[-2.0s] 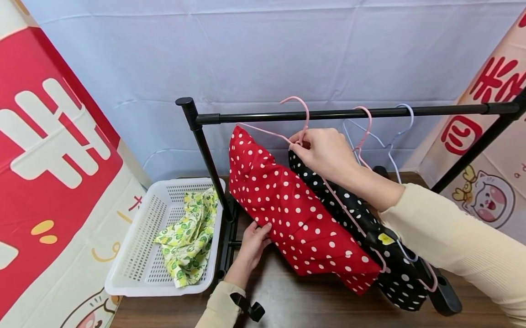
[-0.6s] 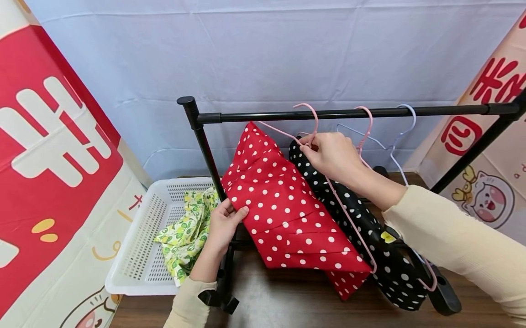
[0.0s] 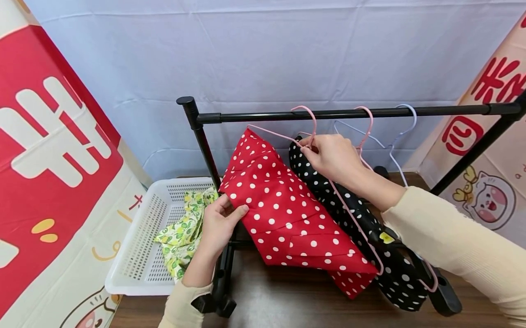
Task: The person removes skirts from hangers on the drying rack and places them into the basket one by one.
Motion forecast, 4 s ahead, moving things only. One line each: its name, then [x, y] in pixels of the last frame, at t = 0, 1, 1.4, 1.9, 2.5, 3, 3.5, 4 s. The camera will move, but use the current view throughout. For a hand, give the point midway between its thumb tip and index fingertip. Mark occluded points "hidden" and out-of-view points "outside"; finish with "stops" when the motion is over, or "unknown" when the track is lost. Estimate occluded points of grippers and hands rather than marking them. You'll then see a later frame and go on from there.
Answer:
red polka-dot skirt: [285, 211] [275, 210] [269, 209] [263, 207] [257, 203] [254, 202] [252, 200] [246, 197]
left hand: [251, 200] [223, 199] [213, 197] [199, 194] [190, 187] [177, 180] [172, 173] [166, 166]
right hand: [307, 147] [308, 147] [310, 150] [309, 146] [308, 146] [311, 150] [317, 154] [316, 152]

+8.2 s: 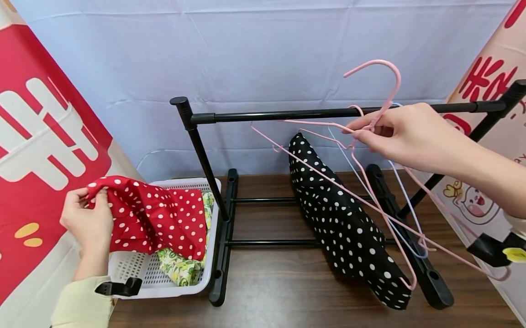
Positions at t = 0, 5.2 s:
red polka-dot skirt: [156, 217] [166, 226]
left hand: [103, 186] [207, 233]

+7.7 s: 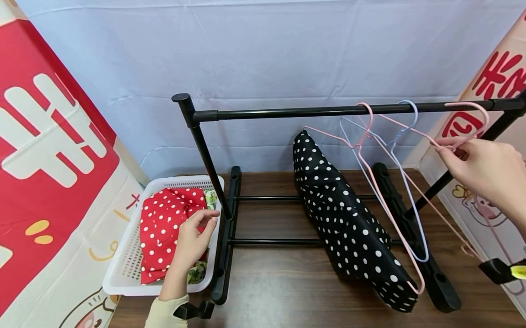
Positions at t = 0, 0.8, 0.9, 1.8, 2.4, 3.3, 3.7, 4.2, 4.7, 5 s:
pink wire hanger: [448, 164] [424, 159] [421, 159] [416, 159] [420, 155] [428, 151] stops
left hand: [224, 216] [226, 214] [226, 214] [228, 214] [225, 214] [232, 208] [243, 211] [251, 213] [259, 215] [264, 217]
right hand: [450, 151] [428, 145] [427, 148] [422, 150] [434, 148] [387, 151] [366, 153] [360, 154] [356, 149] [355, 148]

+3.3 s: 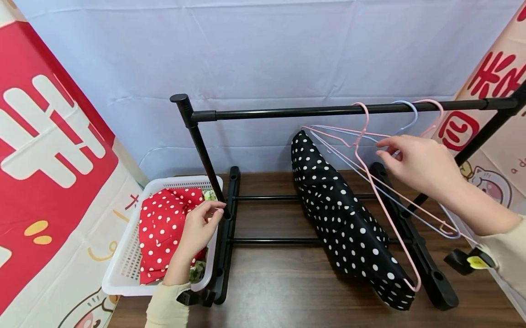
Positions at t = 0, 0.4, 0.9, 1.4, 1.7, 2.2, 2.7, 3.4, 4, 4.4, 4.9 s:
black polka-dot skirt: [345, 221] [345, 221] [345, 221] [345, 221] [345, 222] [342, 223] [340, 218] [329, 209] [314, 209] [314, 211] [316, 215]
pink wire hanger: [357, 156] [357, 156] [357, 156] [357, 156] [357, 156] [354, 155] [351, 152] [341, 151] [328, 155] [325, 155] [334, 150]
left hand: [231, 208] [241, 211] [249, 212] [257, 215] [262, 216] [264, 217] [267, 218] [275, 215] [279, 210] stops
right hand: [383, 150] [363, 152] [357, 153] [353, 149] [352, 148] [349, 148] [346, 141] [335, 136] [320, 139] [317, 139] [328, 135]

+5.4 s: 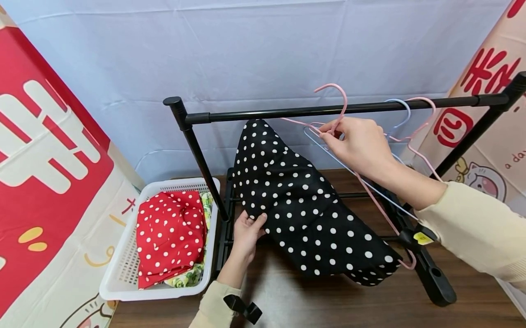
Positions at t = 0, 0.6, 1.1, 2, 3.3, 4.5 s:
black polka-dot skirt: [307, 208] [296, 206] [289, 202] [286, 200] [279, 197] [243, 200]
left hand: [270, 212] [261, 208] [252, 202] [230, 194] [198, 184] [165, 173]

